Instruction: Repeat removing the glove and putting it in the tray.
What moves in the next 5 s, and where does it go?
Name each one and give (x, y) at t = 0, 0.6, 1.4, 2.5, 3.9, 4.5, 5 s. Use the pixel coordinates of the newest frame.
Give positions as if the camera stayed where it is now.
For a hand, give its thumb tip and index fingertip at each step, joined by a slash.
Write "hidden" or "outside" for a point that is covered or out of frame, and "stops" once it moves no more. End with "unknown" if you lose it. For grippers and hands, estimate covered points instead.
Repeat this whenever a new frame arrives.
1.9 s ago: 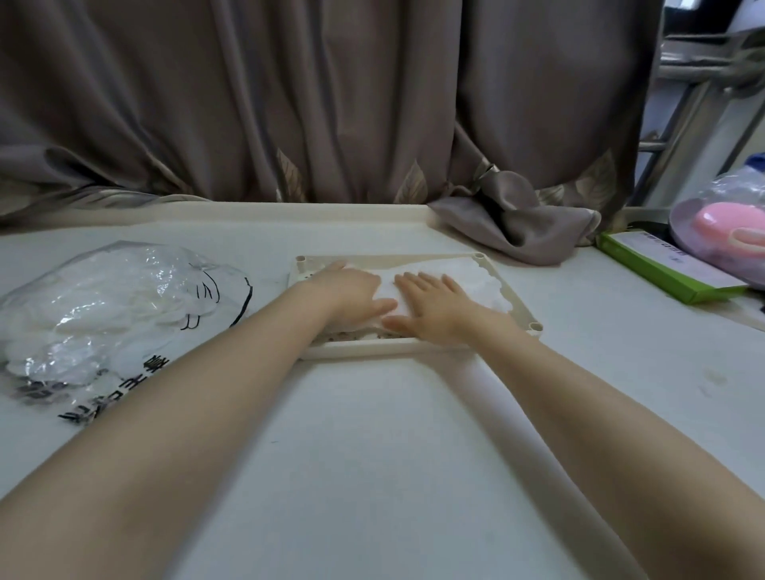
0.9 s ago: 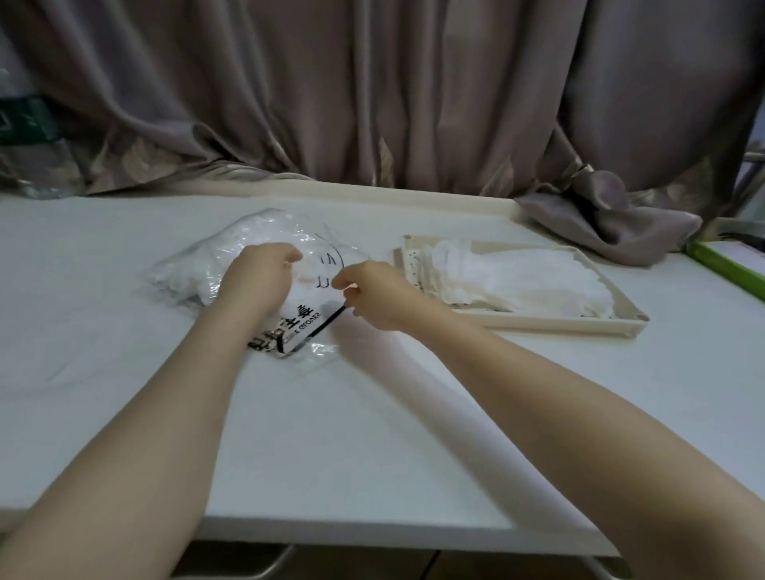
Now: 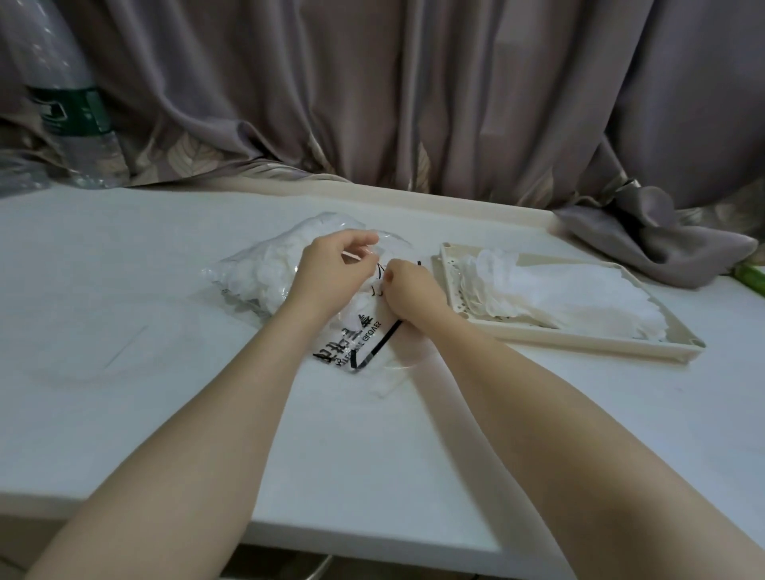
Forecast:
clear plastic bag of gloves: (305, 275) (308, 273) (306, 270) (284, 258) stops
white disposable glove: hidden (420, 287) (433, 301) (498, 266) (593, 277) (640, 232) (628, 208)
left hand: (373, 254)/(381, 236) (370, 269)/(373, 279) (336, 252)/(318, 249) (466, 261)/(460, 235) (538, 215)/(549, 224) (628, 169)/(654, 180) (597, 167)/(600, 182)
right hand: (389, 281)/(385, 283) (445, 237)/(444, 240) (450, 261)/(454, 260) (508, 226)/(492, 221) (624, 259)/(626, 267) (637, 229)/(646, 195) (658, 222)/(652, 221)

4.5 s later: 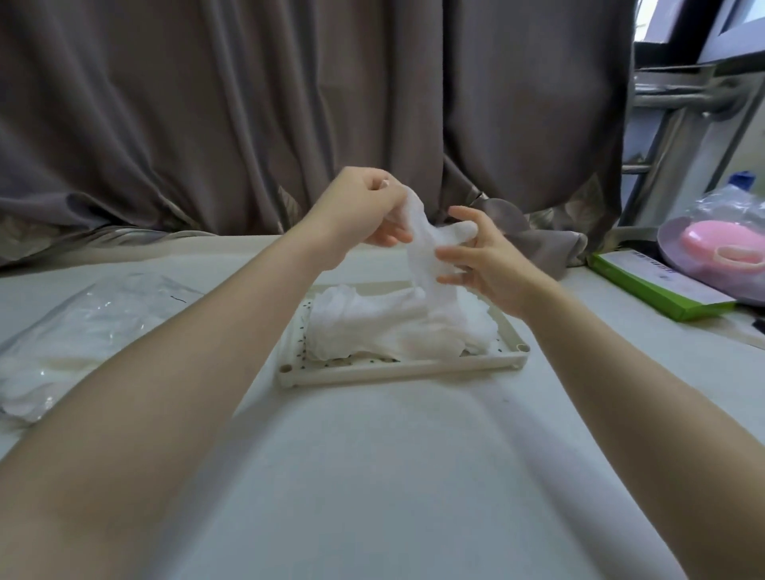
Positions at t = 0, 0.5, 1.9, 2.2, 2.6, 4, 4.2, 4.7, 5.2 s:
clear plastic bag of gloves: (90, 335) (90, 335) (90, 335) (84, 354) (74, 363) (27, 376) (39, 372) outside outside
white disposable glove: (430, 257) (431, 232) (372, 320) (386, 330) stops
white disposable glove: hidden hidden hidden hidden hidden (203, 366) (225, 351) (184, 350) (223, 322)
left hand: (392, 202)/(414, 210) (379, 201)/(388, 214) (352, 321)/(340, 288) (183, 310)/(213, 304) (185, 328)/(189, 319) (186, 311)/(187, 290) (203, 345)/(197, 359) (181, 306)/(176, 319) (233, 351)/(227, 322)
right hand: (435, 252)/(443, 217) (470, 239)/(467, 238) (380, 328)/(423, 281) (217, 314)/(216, 319) (235, 355)/(238, 341) (205, 342)/(208, 351) (236, 320)/(239, 334) (191, 321)/(200, 320) (240, 267)/(239, 281)

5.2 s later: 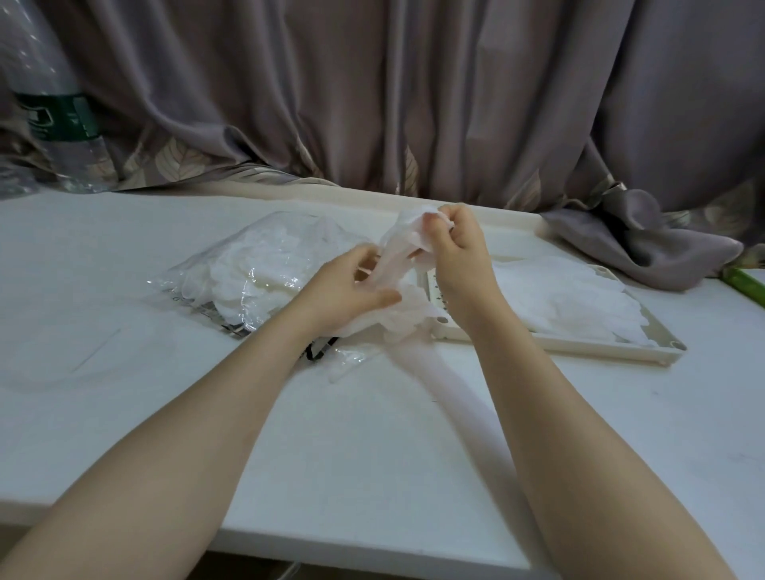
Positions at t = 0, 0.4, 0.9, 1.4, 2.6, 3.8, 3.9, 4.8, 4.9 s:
white disposable glove: (400, 263) (476, 253) (591, 266) (706, 306) (644, 217) (574, 289) (572, 289) (565, 306) (565, 306)
left hand: (401, 292)/(395, 265) (318, 268)/(330, 251) (463, 264)/(477, 254) (581, 164)/(570, 186) (558, 183)/(547, 195) (520, 317)/(488, 266) (514, 310)/(471, 260) (382, 314)/(363, 302) (360, 298)/(351, 290)
right hand: (430, 214)/(431, 226) (507, 208)/(497, 218) (569, 233)/(575, 235) (541, 230)/(540, 216) (620, 198)/(619, 205) (541, 328)/(566, 278) (543, 329)/(578, 281) (383, 300)/(399, 325) (390, 281)/(407, 306)

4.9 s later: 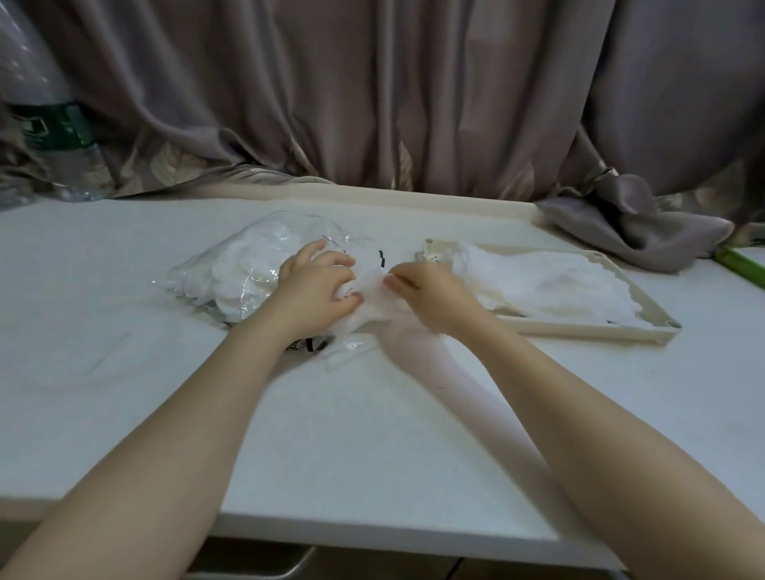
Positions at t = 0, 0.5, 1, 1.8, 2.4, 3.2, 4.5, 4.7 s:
white disposable glove: (377, 293) (425, 267) (555, 284) (641, 281) (572, 278) (554, 278) (586, 288) (586, 288)
left hand: (363, 292)/(353, 285) (337, 288)/(333, 263) (481, 178)/(445, 197) (550, 253)/(533, 263) (489, 238)/(480, 216) (508, 307)/(475, 250) (359, 292)/(354, 302) (322, 290)/(329, 289)
right hand: (392, 274)/(409, 297) (472, 219)/(457, 230) (510, 222)/(498, 232) (607, 259)/(623, 270) (579, 241)/(587, 225) (582, 312)/(573, 264) (444, 245)/(441, 248) (488, 209)/(495, 210)

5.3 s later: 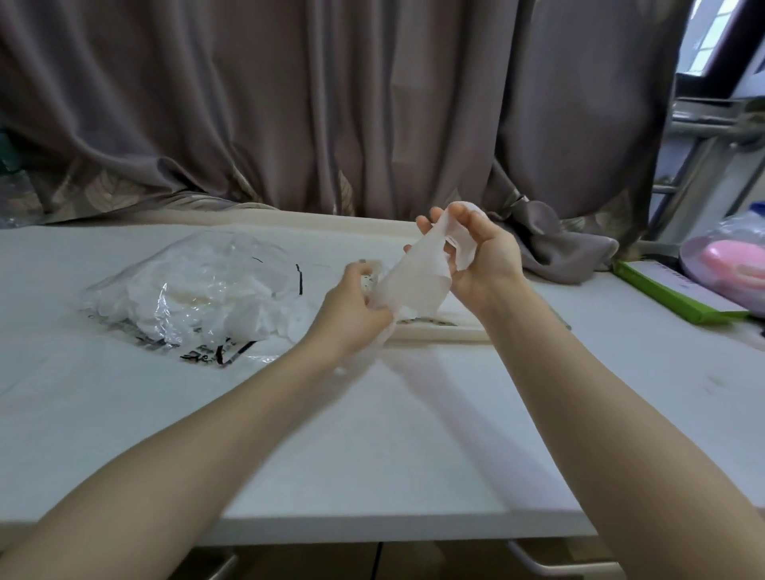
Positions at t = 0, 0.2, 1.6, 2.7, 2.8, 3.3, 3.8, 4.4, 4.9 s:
white disposable glove: (418, 273) (445, 296) (554, 317) (486, 278) (484, 283) (479, 283) (527, 291) stops
white disposable glove: hidden hidden hidden hidden hidden hidden hidden (300, 312) (339, 282)
left hand: (387, 308)/(373, 267) (380, 280)/(383, 269) (434, 264)/(445, 270) (431, 249)/(422, 222) (466, 274)/(460, 248) (440, 314)/(414, 264) (293, 282)/(304, 268) (290, 321)/(280, 316) (295, 302)/(285, 297)
right hand: (446, 217)/(447, 213) (474, 257)/(471, 258) (477, 300)/(490, 314) (464, 269)/(480, 236) (448, 311)/(452, 257) (468, 323)/(501, 272) (324, 280)/(313, 287) (319, 285)/(317, 296) (394, 236)/(384, 238)

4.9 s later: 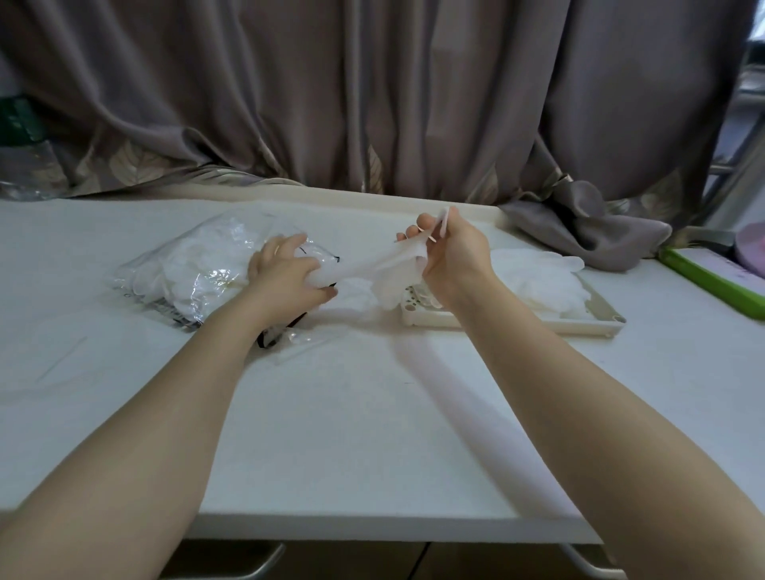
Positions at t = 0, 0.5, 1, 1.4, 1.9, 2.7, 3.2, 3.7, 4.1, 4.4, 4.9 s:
white disposable glove: (382, 265) (470, 269) (485, 280) (490, 282) (507, 286) (523, 276) (513, 259) (497, 278) (509, 281) stops
left hand: (333, 285)/(322, 279) (399, 247)/(403, 250) (451, 219)/(462, 229) (465, 215)/(492, 206) (442, 224)/(459, 209) (459, 204)/(464, 227) (452, 206)/(433, 215) (480, 283)/(453, 253) (467, 258)/(445, 237) (341, 258)/(347, 260) (274, 276)/(292, 253)
right hand: (442, 217)/(434, 219) (523, 245)/(510, 252) (516, 275)/(527, 293) (472, 278)/(484, 271) (504, 252)/(511, 275) (557, 276)/(559, 292) (553, 222)/(563, 232) (492, 313)/(505, 258) (496, 291)/(533, 243) (389, 274)/(381, 273) (312, 283)/(310, 262)

